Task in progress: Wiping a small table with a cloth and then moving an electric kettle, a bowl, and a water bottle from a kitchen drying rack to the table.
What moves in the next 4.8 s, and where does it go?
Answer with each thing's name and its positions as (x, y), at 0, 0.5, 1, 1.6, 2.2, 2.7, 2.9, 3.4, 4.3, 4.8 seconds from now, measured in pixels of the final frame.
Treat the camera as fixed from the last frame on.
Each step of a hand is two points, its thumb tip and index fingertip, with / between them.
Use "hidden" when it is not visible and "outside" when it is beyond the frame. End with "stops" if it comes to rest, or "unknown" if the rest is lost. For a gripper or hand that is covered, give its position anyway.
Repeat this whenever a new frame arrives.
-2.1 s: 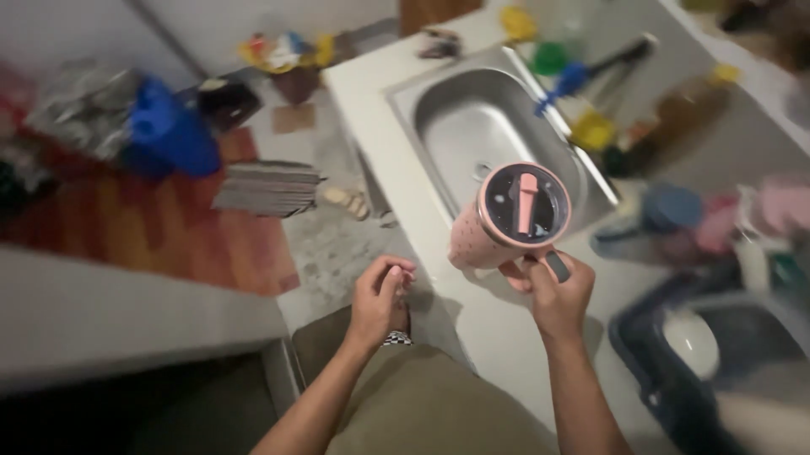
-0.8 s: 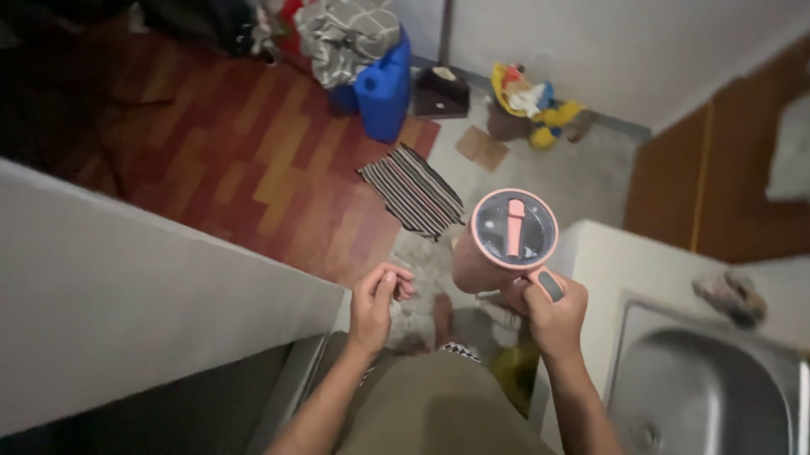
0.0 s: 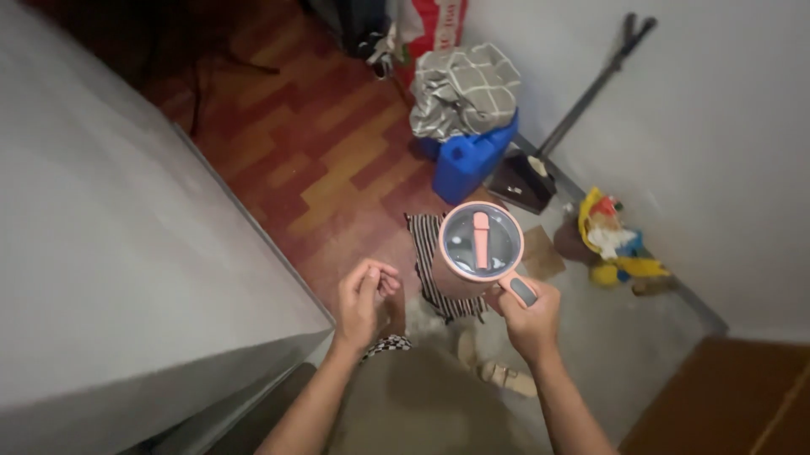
pink tumbler with handle and lid: (477, 250) (425, 102) (406, 6) outside outside outside outside outside outside outside
left hand: (374, 268)/(394, 275) (345, 138)/(362, 146) (340, 22)/(359, 32) outside outside outside outside outside outside outside
right hand: (502, 292)/(492, 292) (459, 141)/(457, 154) (441, 45)/(440, 52) outside outside outside outside outside outside outside

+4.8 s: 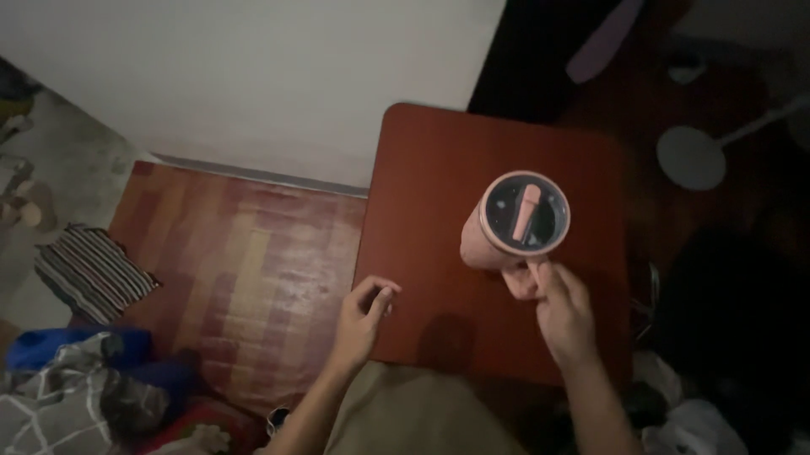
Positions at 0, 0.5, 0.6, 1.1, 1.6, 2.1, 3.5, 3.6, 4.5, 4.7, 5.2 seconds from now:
pink tumbler with handle and lid: (511, 225) (471, 95) (461, 81) (441, 74) (440, 82) (441, 81) (435, 91) stops
left hand: (390, 288)/(398, 294) (361, 274)/(371, 278) (359, 273)/(370, 277) (344, 280)/(353, 283) (343, 274)/(354, 278) (347, 275)/(358, 279) (407, 287)/(436, 292) (438, 293)/(466, 298) (313, 441)/(349, 395) (269, 453)/(306, 401) (56, 443)/(122, 393)
right hand: (555, 265)/(535, 281) (503, 102)/(486, 120) (488, 79)/(473, 97) (458, 67)/(448, 82) (455, 75)/(446, 89) (459, 78)/(446, 90) (585, 277)/(554, 277) (600, 294)/(569, 292) (426, 312)/(405, 320) (363, 340)/(349, 350) (153, 337)/(156, 344)

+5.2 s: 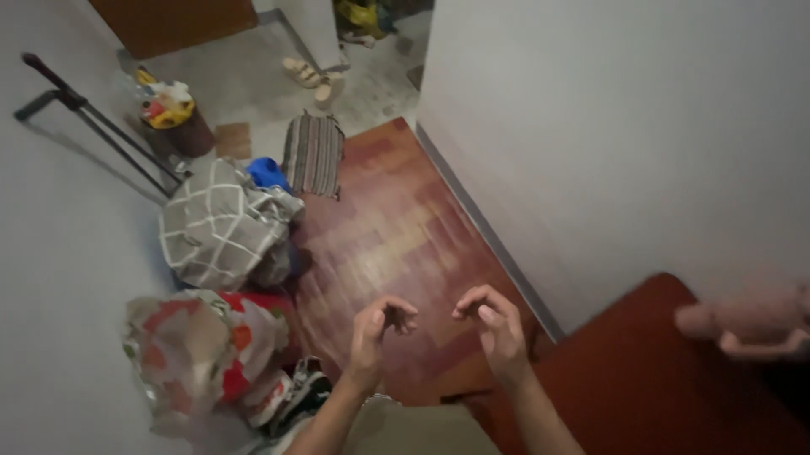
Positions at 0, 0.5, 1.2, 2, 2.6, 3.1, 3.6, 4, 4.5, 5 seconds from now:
left hand: (377, 311)/(411, 312) (329, 214)/(361, 224) (336, 46)/(362, 66) outside outside outside outside outside outside outside
right hand: (484, 310)/(465, 308) (418, 204)/(403, 210) (405, 28)/(394, 39) outside outside outside outside outside outside outside

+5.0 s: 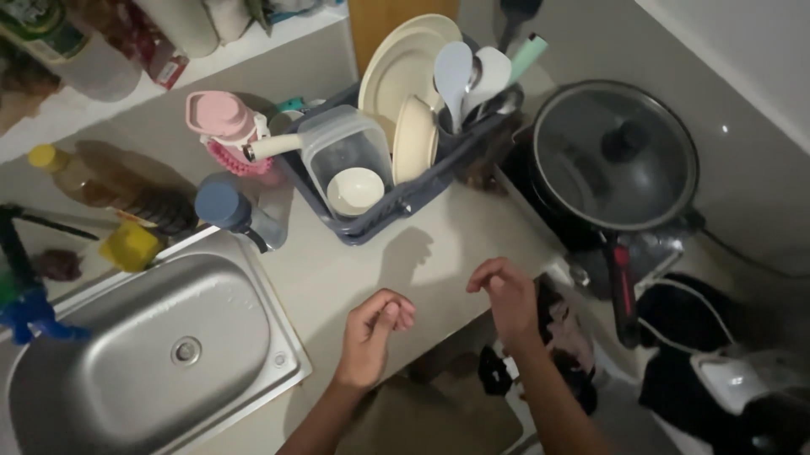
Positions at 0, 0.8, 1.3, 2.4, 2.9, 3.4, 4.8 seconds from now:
large cream bowl: (414, 139) (414, 139) (414, 139) (415, 150) (409, 148) (412, 141) (395, 265)
left hand: (393, 304)/(410, 313) (390, 277)/(398, 280) (434, 281)/(439, 283) (388, 298)/(395, 297) (390, 293)/(398, 290) (396, 287)/(404, 284) (323, 312)/(353, 286)
right hand: (505, 271)/(482, 279) (444, 205)/(446, 204) (413, 114)/(389, 108) (406, 135)/(397, 128) (400, 130)/(397, 132) (413, 120)/(387, 123) (437, 240)/(420, 237)

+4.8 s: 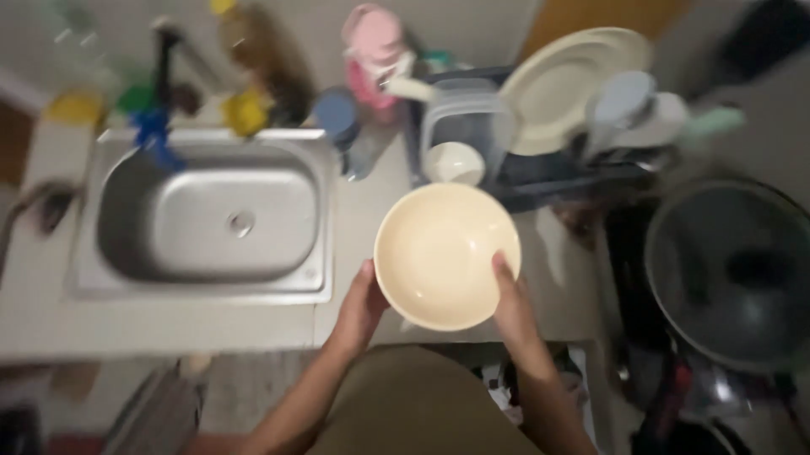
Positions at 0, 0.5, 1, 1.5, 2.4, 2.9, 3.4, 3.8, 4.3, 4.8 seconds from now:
large cream bowl: (447, 257) (315, 258) (131, 443) outside outside outside outside outside outside outside
left hand: (364, 263)/(400, 254) (276, 392)/(314, 365) outside outside outside outside outside outside outside outside
right hand: (500, 257)/(483, 244) (377, 214)/(348, 205) (148, 366)/(146, 368) outside outside outside outside outside outside outside

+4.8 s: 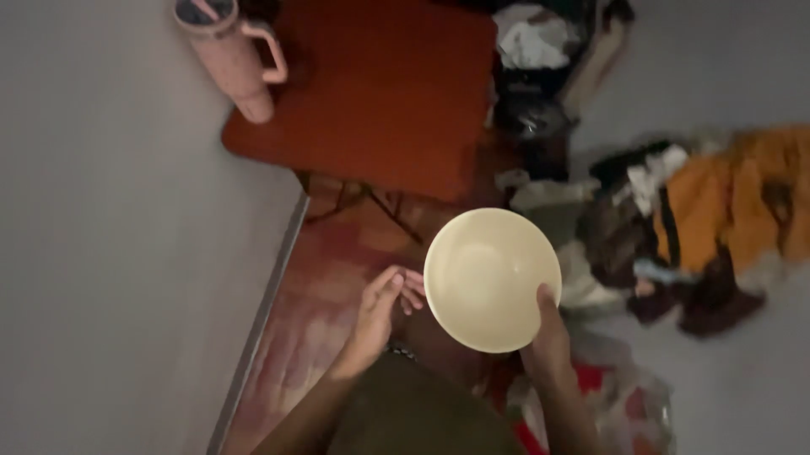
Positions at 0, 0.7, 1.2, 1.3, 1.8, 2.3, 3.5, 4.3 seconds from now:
large cream bowl: (492, 281) (472, 120) (478, 70) (471, 71) (436, 77) (429, 68) (417, 34) (320, 57)
left hand: (398, 274)/(422, 281) (414, 125)/(433, 127) (460, 90)/(442, 85) (457, 95)/(439, 89) (430, 110)/(411, 109) (428, 93)/(415, 92) (468, 38)/(451, 46) (455, 64)/(440, 71)
right hand: (546, 288)/(521, 277) (515, 114)/(495, 123) (503, 40)/(486, 61) (495, 43)/(479, 58) (463, 60)/(455, 72) (453, 46)/(448, 60) (438, 15)/(435, 28) (343, 47)/(338, 57)

